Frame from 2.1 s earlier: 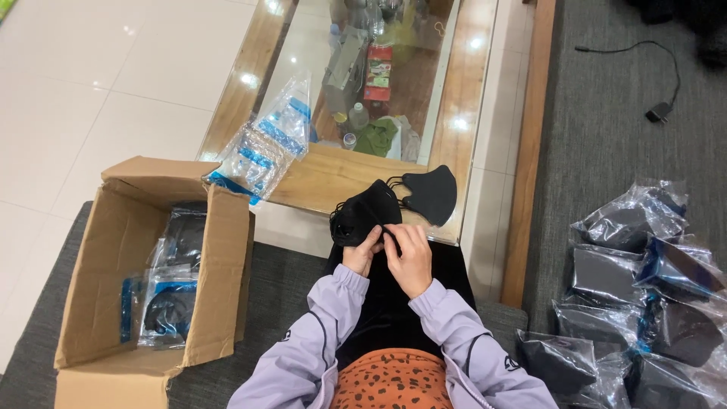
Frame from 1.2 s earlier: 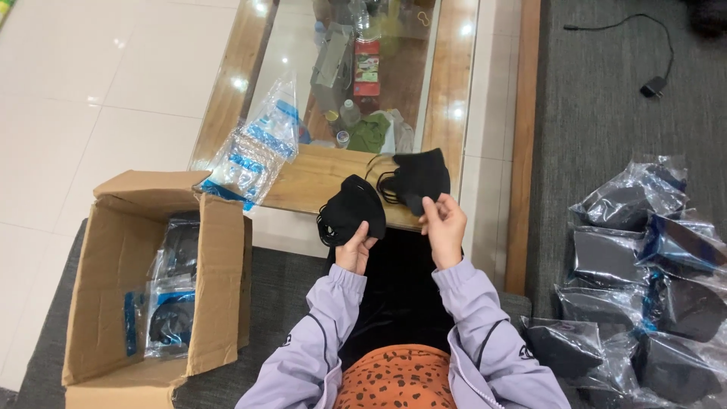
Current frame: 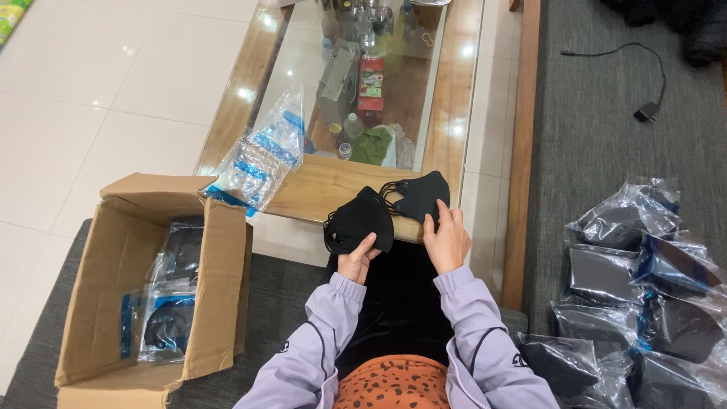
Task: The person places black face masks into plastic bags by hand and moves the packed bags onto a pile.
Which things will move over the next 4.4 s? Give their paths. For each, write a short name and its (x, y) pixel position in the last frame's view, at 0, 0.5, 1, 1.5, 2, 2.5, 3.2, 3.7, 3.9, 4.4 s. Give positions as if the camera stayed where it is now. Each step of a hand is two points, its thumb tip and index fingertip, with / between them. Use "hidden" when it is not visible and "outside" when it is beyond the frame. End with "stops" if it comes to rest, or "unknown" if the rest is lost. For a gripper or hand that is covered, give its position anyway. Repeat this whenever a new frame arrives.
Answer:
right hand: (429, 216)/(439, 203) (404, 226)/(413, 207) (387, 240)/(397, 210) (391, 236)/(395, 213) (382, 246)/(393, 217) (385, 242)/(383, 235) (433, 215)/(431, 213) (431, 215)/(444, 200) (429, 218)/(436, 206) (385, 237)/(394, 210)

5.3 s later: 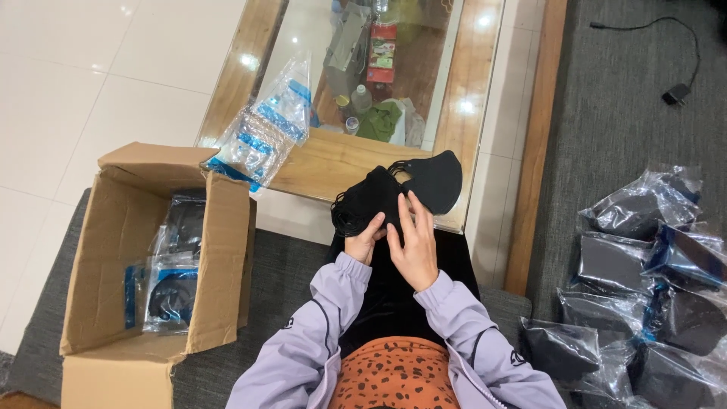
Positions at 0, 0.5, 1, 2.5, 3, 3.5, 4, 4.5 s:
black face mask: hidden hidden (375, 196) (437, 177) stops
left hand: (385, 212)/(376, 203) (385, 215)/(374, 203) (388, 220)/(375, 203) (384, 215)/(372, 202) (387, 215)/(376, 204) (400, 222)/(387, 209) (393, 221)/(383, 210) (388, 219)/(378, 205)
right hand: (391, 225)/(400, 194) (392, 223)/(389, 216) (402, 217)/(399, 210) (436, 202)/(441, 190) (408, 207)/(408, 192) (399, 202)/(394, 193) (397, 210)/(398, 206) (400, 217)/(397, 211)

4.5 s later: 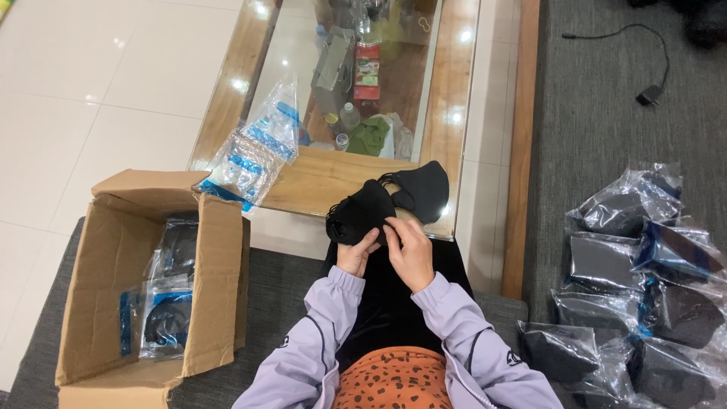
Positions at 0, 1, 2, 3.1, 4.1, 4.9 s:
black face mask: (366, 209) (421, 187) (423, 188) (423, 188) hidden hidden
left hand: (378, 229)/(368, 216) (368, 223)/(356, 215) (377, 229)/(364, 214) (383, 230)/(370, 220) (366, 224)/(357, 214) (366, 224)/(353, 214)
right hand: (387, 227)/(385, 220) (432, 208)/(446, 194) (388, 224)/(398, 195) (386, 226)/(385, 220) (424, 208)/(423, 202) (435, 205)/(442, 200)

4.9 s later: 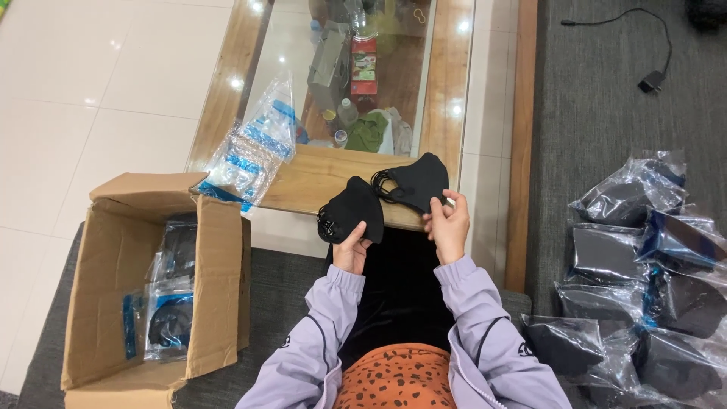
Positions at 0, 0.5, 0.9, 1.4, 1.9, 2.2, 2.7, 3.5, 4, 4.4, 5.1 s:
stack of black face masks: (352, 212) (356, 213) (364, 217) (367, 226) (361, 219) (356, 217) (354, 216) (355, 211) (354, 222) (363, 212) (375, 226)
black face mask: hidden hidden hidden hidden hidden (364, 210) (381, 206) (419, 181) (419, 172) stops
left hand: (365, 222)/(352, 212) (366, 221)/(354, 209) (375, 227)/(362, 213) (390, 236)/(378, 227) (380, 226)/(369, 217) (373, 226)/(362, 214) (372, 223)/(362, 212) (369, 220)/(357, 208) (369, 236)/(361, 221) (377, 225)/(371, 212) (395, 240)/(377, 226)
right hand: (434, 200)/(441, 196) (425, 205)/(433, 191) (385, 224)/(394, 193) (392, 211)/(387, 203) (386, 222)/(382, 215) (382, 228)/(378, 222) (406, 209)/(408, 202) (434, 197)/(449, 187) (415, 198)/(422, 172) (417, 195)/(422, 170) (396, 217)/(401, 179)

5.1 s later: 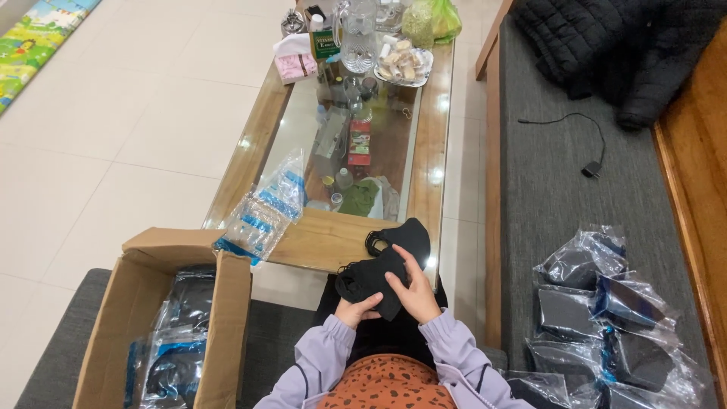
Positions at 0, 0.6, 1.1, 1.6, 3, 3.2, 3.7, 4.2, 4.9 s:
stack of black face masks: (369, 282) (364, 284) (353, 269) (333, 264) (348, 266) (354, 265) (366, 266) (367, 274) (367, 275)
black face mask: hidden hidden (361, 262) (398, 238) (402, 239) (404, 235) (407, 229) stops
left hand: (386, 295)/(370, 282) (384, 295)/(369, 283) (371, 281)/(362, 268) (347, 272)/(333, 270) (359, 276)/(345, 264) (365, 276)/(353, 263) (378, 279)/(373, 267) (380, 285)/(372, 273) (380, 286)/(374, 275)
right hand: (388, 275)/(392, 243) (383, 269)/(387, 275) (380, 268)/(381, 263) (406, 251)/(410, 249) (412, 251)/(416, 235) (410, 245)/(412, 235) (384, 261)/(388, 236) (389, 252)/(387, 239) (385, 254)/(385, 250)

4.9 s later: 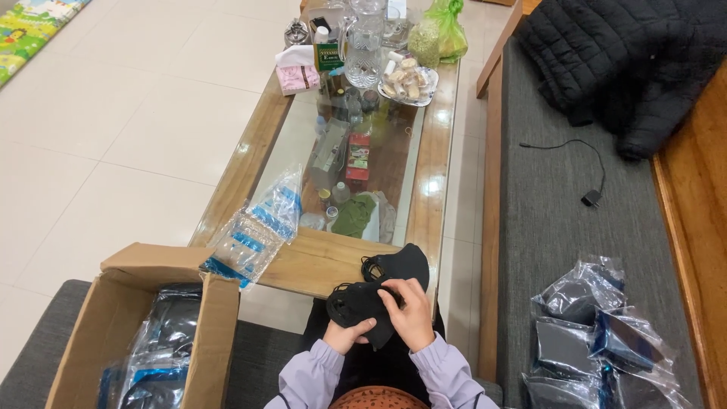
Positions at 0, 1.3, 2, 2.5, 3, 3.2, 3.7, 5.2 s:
stack of black face masks: (361, 309) (319, 297) (338, 296) (353, 297) (360, 304) (362, 306) (356, 307) (328, 290)
left hand: (374, 320)/(368, 306) (336, 308)/(325, 305) (356, 307)/(341, 300) (371, 313)/(354, 301) (380, 316)/(359, 304) (375, 321)/(367, 307) (372, 320)/(363, 306) (349, 304)/(334, 299)
right hand: (383, 291)/(383, 286) (413, 284)/(412, 286) (416, 288)/(425, 276) (385, 288)/(394, 268) (382, 294)/(390, 264) (385, 291)/(386, 277) (378, 292)/(385, 293) (409, 277)/(407, 276)

